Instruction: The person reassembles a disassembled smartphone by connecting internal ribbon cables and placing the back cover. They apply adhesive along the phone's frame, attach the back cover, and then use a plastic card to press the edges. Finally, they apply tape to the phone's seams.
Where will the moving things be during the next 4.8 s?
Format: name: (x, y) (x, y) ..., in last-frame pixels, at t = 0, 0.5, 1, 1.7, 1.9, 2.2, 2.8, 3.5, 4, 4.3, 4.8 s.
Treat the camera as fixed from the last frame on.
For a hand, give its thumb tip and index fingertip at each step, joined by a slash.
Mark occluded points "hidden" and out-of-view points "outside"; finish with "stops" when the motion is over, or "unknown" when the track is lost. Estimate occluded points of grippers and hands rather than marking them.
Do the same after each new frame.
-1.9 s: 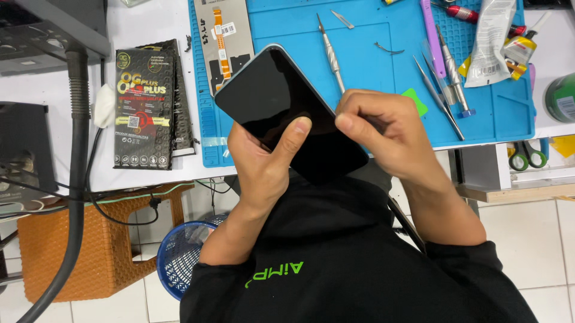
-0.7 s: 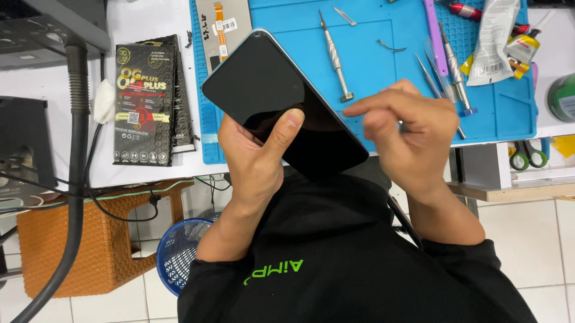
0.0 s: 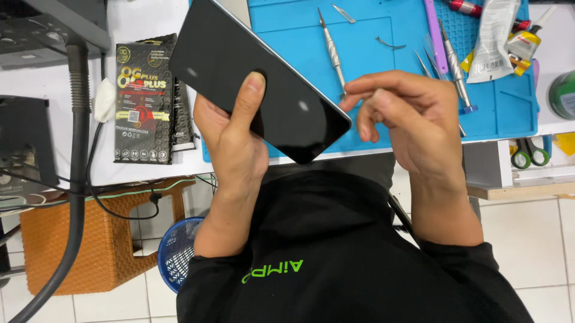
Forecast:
black-screen smartphone: (259, 79) (273, 79) (254, 93) (221, 103) (194, 107) (206, 100) (232, 96) (237, 93) (243, 89) (245, 92) (318, 132)
pink tape dispenser: hidden hidden outside (272, 40) (285, 65) (301, 68) stops
small clear tape strip: hidden hidden hidden hidden hidden hidden (358, 63) (368, 57) (328, 118) (330, 119) (363, 178)
left hand: (255, 82)/(238, 64) (256, 81)/(246, 60) (259, 105)/(231, 81) (236, 121)/(198, 100) (209, 124)/(163, 104) (221, 116)/(183, 100) (245, 113)/(201, 88) (239, 105)/(211, 79) (252, 104)/(209, 79) (252, 106)/(213, 80) (303, 127)/(308, 104)
right hand: (374, 100)/(350, 93) (339, 130)/(336, 134) outside (300, 57)/(309, 7) (312, 79)/(314, 33) (336, 78)/(335, 58) (359, 55)/(358, 60) (374, 60)/(389, 56) (338, 119)/(344, 127) (336, 133)/(348, 135) (374, 163)/(370, 109)

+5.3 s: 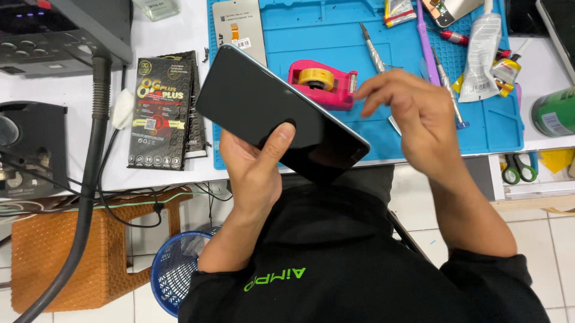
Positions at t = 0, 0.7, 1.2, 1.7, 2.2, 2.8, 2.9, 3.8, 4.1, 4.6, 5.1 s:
black-screen smartphone: (282, 115) (255, 101) (264, 97) (317, 137) (328, 153) (331, 166) (330, 166) (324, 159) stops
green-handled pry blade: (396, 124) (396, 124) (396, 124) (396, 124) hidden hidden hidden (411, 111) (386, 124) (368, 123) (364, 127)
small clear tape strip: hidden (344, 84) (359, 87) (371, 42) (360, 84) (362, 106) (360, 105) (422, 62) (405, 91) (381, 103) (366, 108)
left hand: (288, 133)/(261, 105) (258, 76)/(283, 74) (263, 83)/(286, 81) (322, 128)/(312, 93) (336, 147)/(324, 134) (347, 163)/(325, 154) (347, 162)/(324, 155) (335, 139)/(327, 129) (337, 139)/(315, 145) (338, 139)/(320, 141) (338, 139)/(320, 143)
right hand: (402, 98)/(364, 121) (348, 92)/(346, 88) (361, 96)/(377, 94) (373, 109)/(381, 48) (353, 143)/(373, 87) (371, 152)/(372, 110) (370, 153)/(369, 109) (402, 126)/(421, 68) (377, 132)/(408, 99) (367, 130)/(380, 111) (366, 131)/(369, 116)

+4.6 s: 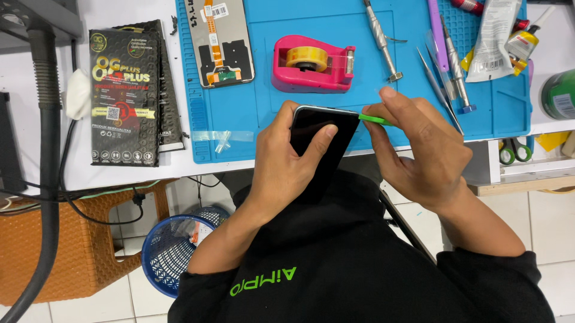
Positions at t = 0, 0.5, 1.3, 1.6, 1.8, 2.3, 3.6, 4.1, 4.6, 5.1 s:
green-handled pry blade: (374, 119) (369, 122) (369, 119) (409, 102) (407, 97) (370, 117) (335, 119) (308, 117) (339, 121) (309, 120)
small clear tape strip: (386, 90) (368, 95) (360, 85) (418, 46) (416, 41) (365, 75) (322, 92) (294, 91) (326, 92) (296, 92)
left hand: (335, 131)/(313, 132) (334, 131)/(313, 134) (329, 129)/(316, 129) (323, 124)/(312, 128) (321, 124)/(320, 106) (327, 126)/(315, 128) (324, 127)/(311, 129) (325, 131)/(308, 129) stops
right hand: (368, 120)/(387, 101) (366, 120)/(372, 106) (363, 121)/(363, 94) (392, 106)/(427, 65) (391, 101)/(426, 56) (364, 119)/(368, 86) (341, 111)/(328, 101) (321, 111)/(307, 97) (345, 115)/(336, 98) (323, 114)/(309, 99)

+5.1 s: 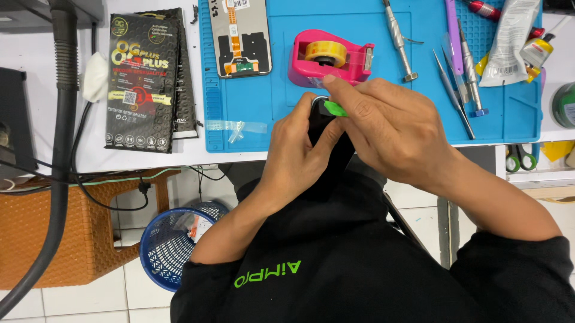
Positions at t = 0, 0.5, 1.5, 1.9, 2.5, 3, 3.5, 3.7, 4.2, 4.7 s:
black-screen smartphone: (331, 148) (334, 146) (333, 148) (335, 151) (335, 153) (335, 152) (336, 151) (334, 155) (332, 167) (335, 172)
green-handled pry blade: (333, 109) (382, 110) (419, 97) (436, 91) (436, 91) (436, 91) (436, 91) (436, 91) hidden hidden
small clear tape strip: (320, 82) (374, 78) (360, 82) (336, 80) (321, 74) (322, 86) (373, 67) (371, 66) (378, 148) (378, 154)
left hand: (345, 126)/(326, 123) (346, 121)/(326, 125) (346, 127)/(329, 132) (349, 133)/(332, 133) (350, 135)/(334, 132) (351, 134)/(334, 131) (351, 132)/(333, 133) (349, 132)/(329, 136) (356, 146)/(338, 145) (357, 156)/(325, 155)
right hand: (344, 105)/(335, 88) (380, 109)/(382, 85) (364, 119)/(363, 91) (332, 113)/(339, 91) (327, 113)/(320, 83) (334, 112)/(323, 95) (378, 126)/(375, 78) (380, 125)/(372, 73) (377, 140)/(385, 152) (383, 151)/(391, 150)

